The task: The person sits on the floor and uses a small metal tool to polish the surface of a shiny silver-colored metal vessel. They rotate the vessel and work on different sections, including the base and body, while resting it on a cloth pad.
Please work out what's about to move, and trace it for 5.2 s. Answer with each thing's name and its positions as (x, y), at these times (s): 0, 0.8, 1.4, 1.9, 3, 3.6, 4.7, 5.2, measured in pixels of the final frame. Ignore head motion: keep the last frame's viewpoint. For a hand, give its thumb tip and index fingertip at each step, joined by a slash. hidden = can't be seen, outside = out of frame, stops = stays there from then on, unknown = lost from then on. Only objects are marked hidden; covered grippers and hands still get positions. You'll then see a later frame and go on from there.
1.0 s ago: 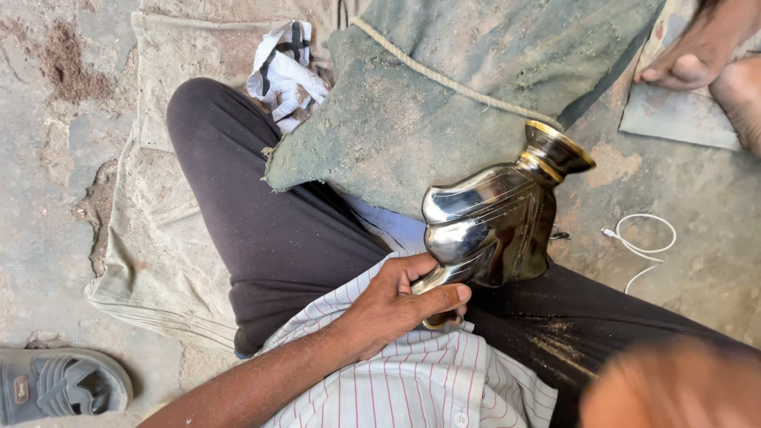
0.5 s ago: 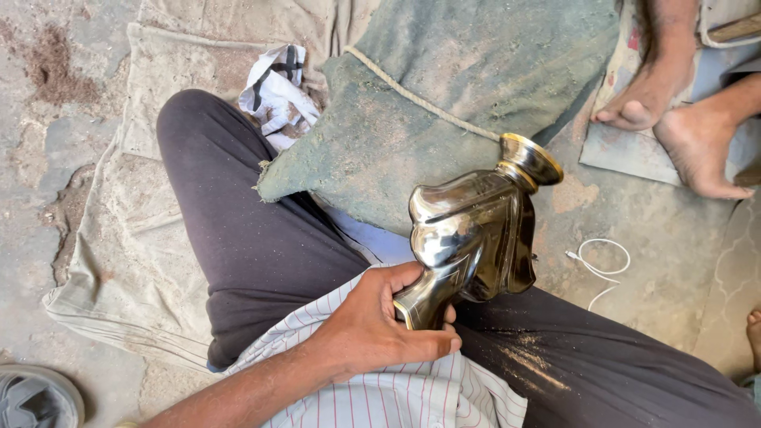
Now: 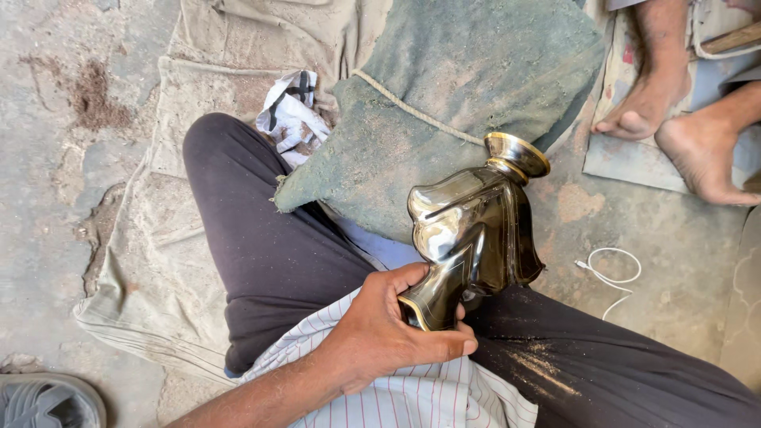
small metal hand tool with wooden handle: hidden (565, 269) (570, 270) (570, 267) (567, 289) (564, 307) (558, 324) (554, 330)
left hand: (468, 344)/(464, 298) (470, 346)/(463, 308) (476, 350)/(476, 310) stops
right hand: (644, 345)/(666, 328) (511, 261)/(533, 248) (516, 255)/(531, 245) (514, 248)/(530, 240) (506, 270)/(522, 263) (507, 293)/(520, 286) (505, 311)/(516, 305) (500, 320)/(510, 311)

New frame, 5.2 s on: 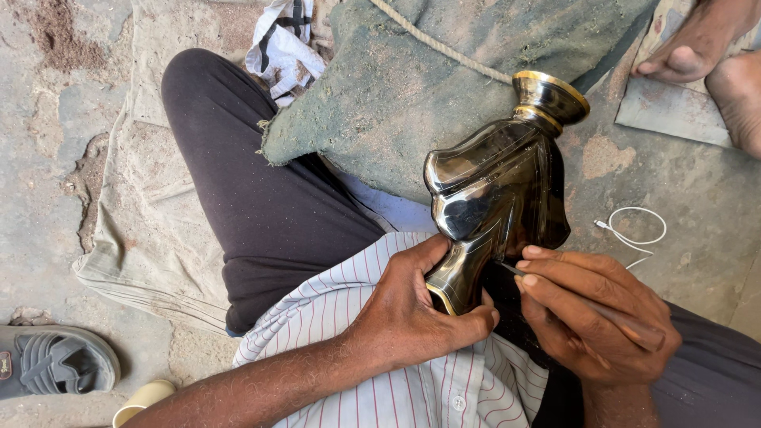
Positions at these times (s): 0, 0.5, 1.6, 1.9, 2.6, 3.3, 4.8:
small metal hand tool with wooden handle: (580, 300) (616, 263) (601, 237) (600, 251) (595, 258) (590, 273) (588, 289)
right hand: (518, 286)/(532, 277) (548, 243)/(567, 242) (535, 222)/(557, 216) (533, 231)/(553, 227) (529, 239)/(549, 233) (530, 257)/(545, 252) (530, 264)/(545, 265)

